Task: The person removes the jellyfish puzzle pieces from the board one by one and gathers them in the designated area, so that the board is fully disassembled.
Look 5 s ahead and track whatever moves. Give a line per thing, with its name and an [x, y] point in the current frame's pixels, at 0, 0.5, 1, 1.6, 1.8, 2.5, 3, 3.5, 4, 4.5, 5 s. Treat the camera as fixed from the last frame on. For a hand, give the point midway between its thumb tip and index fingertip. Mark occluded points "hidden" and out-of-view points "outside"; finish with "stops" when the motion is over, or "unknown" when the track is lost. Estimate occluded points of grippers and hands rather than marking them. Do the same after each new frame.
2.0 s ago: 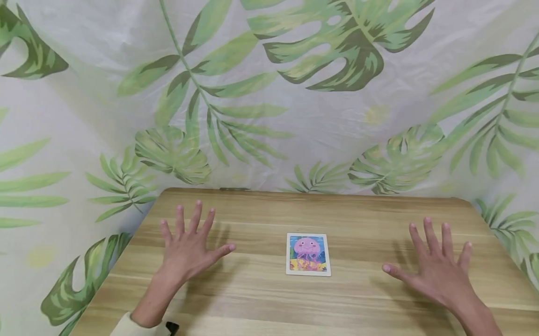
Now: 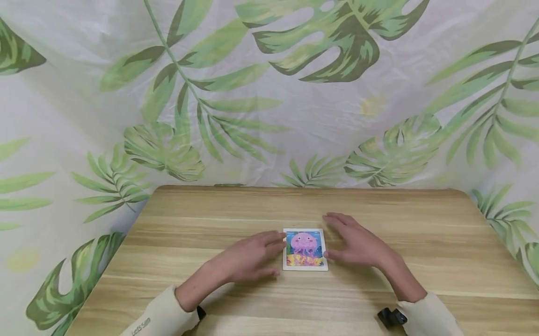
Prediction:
left hand: [273, 256] [273, 268] [276, 266] [276, 269] stops
right hand: [313, 233] [304, 234] [293, 232] [286, 232] [284, 233] [283, 234] [284, 235] [281, 236] [282, 239] [284, 235] [283, 233]

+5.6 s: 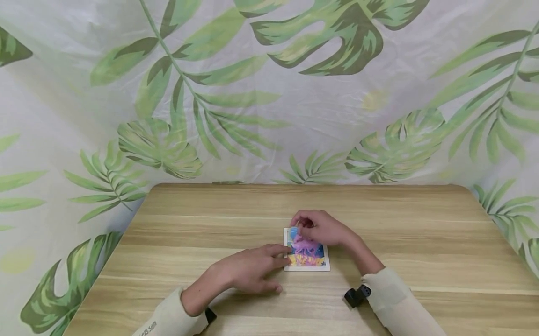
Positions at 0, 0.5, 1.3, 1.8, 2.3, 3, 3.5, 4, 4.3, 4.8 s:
blue and pink corner puzzle piece: [295, 233] [298, 234] [326, 237] [341, 237] [340, 233] [340, 234] [339, 236] [339, 236] hidden hidden
right hand: [286, 228] [289, 229] [315, 232] [328, 231] [327, 228] [327, 227] [330, 227] [324, 227] [314, 229] [299, 230]

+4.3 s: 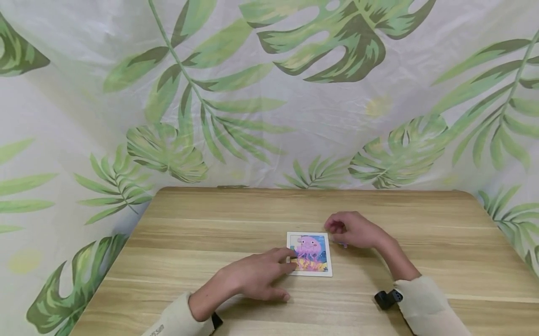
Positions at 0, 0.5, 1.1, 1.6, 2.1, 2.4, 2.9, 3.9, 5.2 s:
pink jellyfish face puzzle piece: [307, 241] [307, 241] [307, 241] [307, 240] [307, 240] [307, 240] [308, 240] [315, 240] [359, 240]
right hand: [318, 233] [303, 233] [297, 239] [297, 239] [297, 240] [297, 239] [297, 236] [305, 233] [347, 234]

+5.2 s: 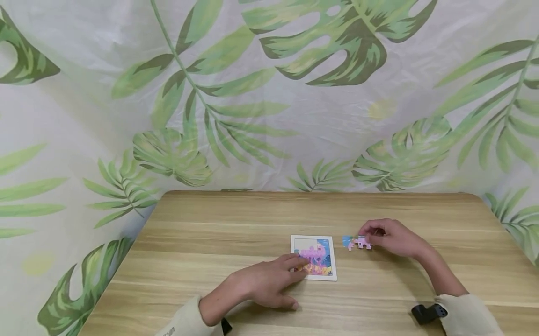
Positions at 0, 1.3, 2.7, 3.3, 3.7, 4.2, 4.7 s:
left hand: [294, 286] [294, 287] [299, 285] [305, 284] stops
right hand: [351, 236] [351, 238] [332, 236] [315, 240] [313, 244] stops

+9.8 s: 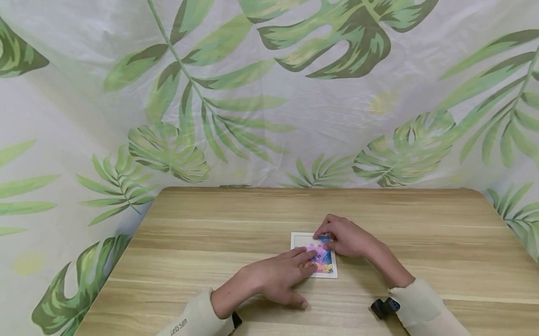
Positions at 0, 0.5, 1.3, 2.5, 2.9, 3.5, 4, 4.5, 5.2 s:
blue and pink corner puzzle piece: [324, 239] [325, 240] [324, 240] [365, 243] [381, 244] stops
right hand: [309, 241] [311, 241] [312, 237] [353, 236] [366, 237] [369, 239] [367, 242] [367, 240] [358, 236]

